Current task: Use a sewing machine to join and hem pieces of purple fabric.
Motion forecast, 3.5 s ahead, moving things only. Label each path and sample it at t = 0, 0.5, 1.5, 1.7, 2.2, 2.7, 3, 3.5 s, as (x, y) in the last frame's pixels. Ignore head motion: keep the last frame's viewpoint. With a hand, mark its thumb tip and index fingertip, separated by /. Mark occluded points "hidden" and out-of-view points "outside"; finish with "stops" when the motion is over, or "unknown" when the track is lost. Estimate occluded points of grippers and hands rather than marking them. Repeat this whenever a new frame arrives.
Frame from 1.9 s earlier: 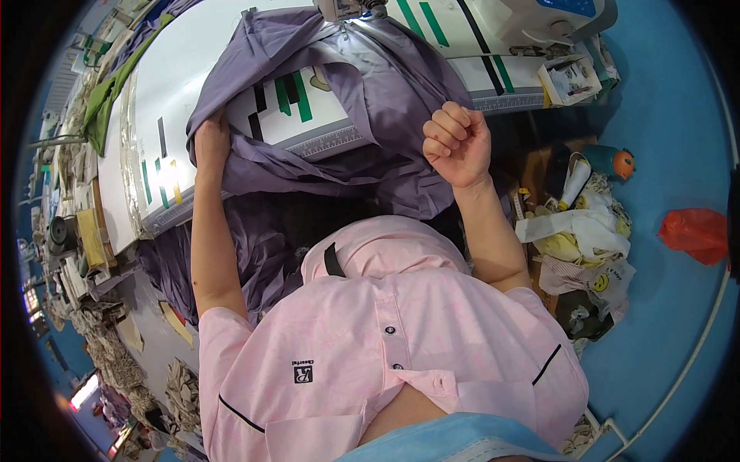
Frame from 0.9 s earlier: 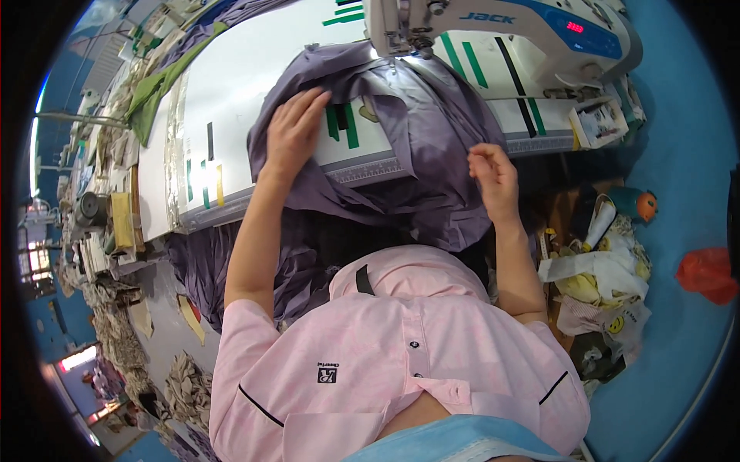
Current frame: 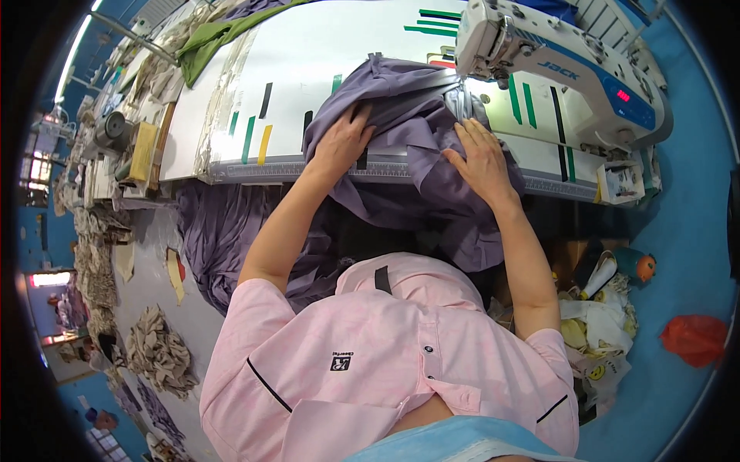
purple fabric piece: (410, 139) (377, 152) (438, 181) (459, 188) (475, 197) (451, 206) (492, 191) (520, 200)
left hand: (372, 125)/(370, 100) (319, 147)/(321, 131) (447, 288)/(459, 279) (403, 155)/(395, 113) (419, 164)/(423, 121) (389, 167)/(401, 146) (426, 172)/(429, 143) (446, 112)/(462, 99)
right hand: (445, 152)/(458, 125) (433, 178)/(433, 158) (415, 153)/(425, 142) (466, 180)/(473, 169) (492, 184)/(495, 173) (470, 189)/(470, 178) (498, 212)/(493, 200) (517, 250)/(507, 240)

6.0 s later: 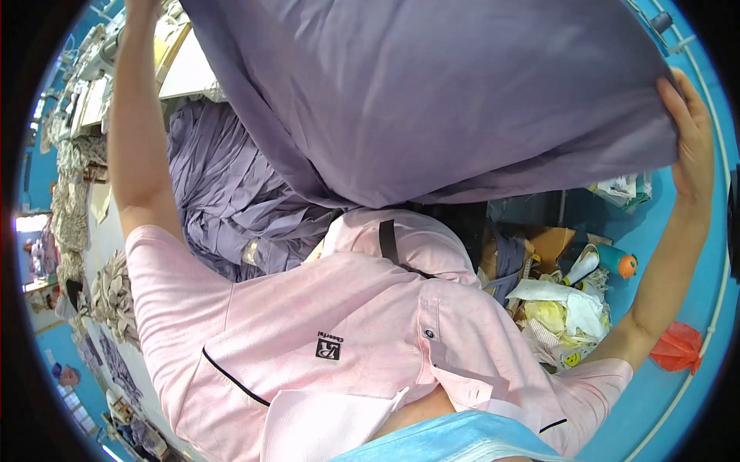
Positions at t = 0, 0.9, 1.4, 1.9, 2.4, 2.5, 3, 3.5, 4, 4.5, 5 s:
purple fabric piece: (422, 92) (399, 97) (307, 106) (382, 126) (436, 172) (445, 172) (459, 154) (464, 164) (471, 168) (450, 160) (415, 140)
left hand: outside (326, 134)/(330, 128) (125, 47)/(120, 35) (432, 210)/(435, 199) (462, 155)/(463, 145) (458, 148)/(461, 142) (452, 130)/(458, 124) (464, 138)/(469, 134) (458, 171)/(464, 143) (389, 123)/(388, 122) (359, 66)/(357, 67)
right hand: (664, 76)/(653, 60) outside outside outside (485, 148)/(492, 125) (488, 148)/(509, 123) (507, 164)/(509, 158) (509, 159)/(497, 143) (504, 167)/(501, 155) (538, 181)/(532, 160) (489, 155)/(460, 145)

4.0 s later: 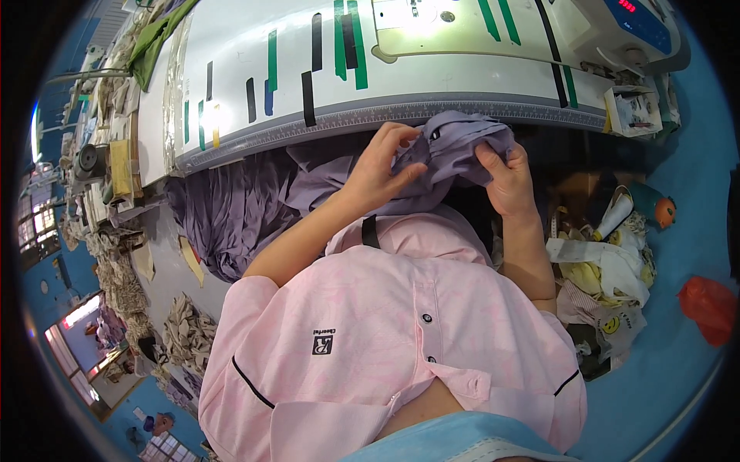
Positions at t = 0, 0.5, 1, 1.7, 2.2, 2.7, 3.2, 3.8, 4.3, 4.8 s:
purple fabric piece: (434, 162) (407, 159) (354, 157) (352, 159) (345, 158) (340, 177) (320, 185) (328, 175) (350, 182) (314, 174)
left hand: (422, 167)/(420, 133) (327, 142)/(328, 139) (256, 114)/(256, 115) (256, 127)/(251, 126) (255, 138)/(250, 134) (275, 192)/(272, 185) (388, 190)/(381, 177) (372, 171)/(369, 161) (362, 156)/(358, 145) (306, 131)/(306, 131)
right hand: (474, 150)/(468, 134) (528, 152)/(518, 123) (459, 132)/(422, 129) (470, 132)/(467, 126) (460, 123)/(473, 114) (415, 157)/(427, 137) (400, 171)/(412, 149) (385, 162)/(389, 157) (373, 149)/(375, 143) (345, 175)/(355, 169)

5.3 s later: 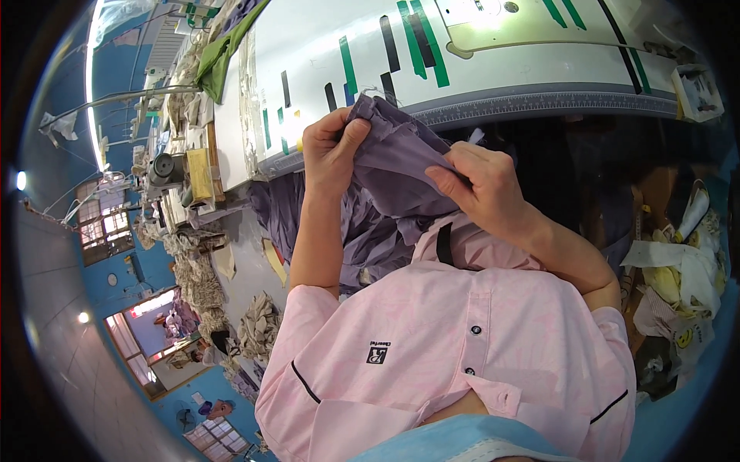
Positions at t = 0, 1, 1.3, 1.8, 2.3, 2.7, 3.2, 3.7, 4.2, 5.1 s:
purple fabric piece: (395, 171) (448, 128) (448, 122) (454, 126) (459, 120) (458, 115) (461, 108) (463, 107) (461, 110) (464, 101)
small dark thread snips: (660, 49) (660, 49) (660, 49) (660, 49) (660, 49) (660, 49) (660, 49) (660, 49) (660, 49) (645, 48)
left hand: (365, 120)/(371, 115) (465, 31)/(451, 23) (462, 43)/(457, 38) (464, 48)/(468, 39) (475, 35)/(479, 26) (477, 30)/(482, 21) (476, 21)/(479, 13) (475, 20)/(477, 13) (478, 33)/(480, 26) (468, 31)/(474, 17)
right hand: (427, 174)/(448, 170) (497, 135)/(510, 149) (503, 143)/(516, 156) (502, 76)/(506, 68) (497, 40)/(491, 20) (499, 34)/(495, 16) (499, 27)/(495, 10) (508, 1)/outside (503, 34)/(501, 28) (623, 63)/(622, 48)

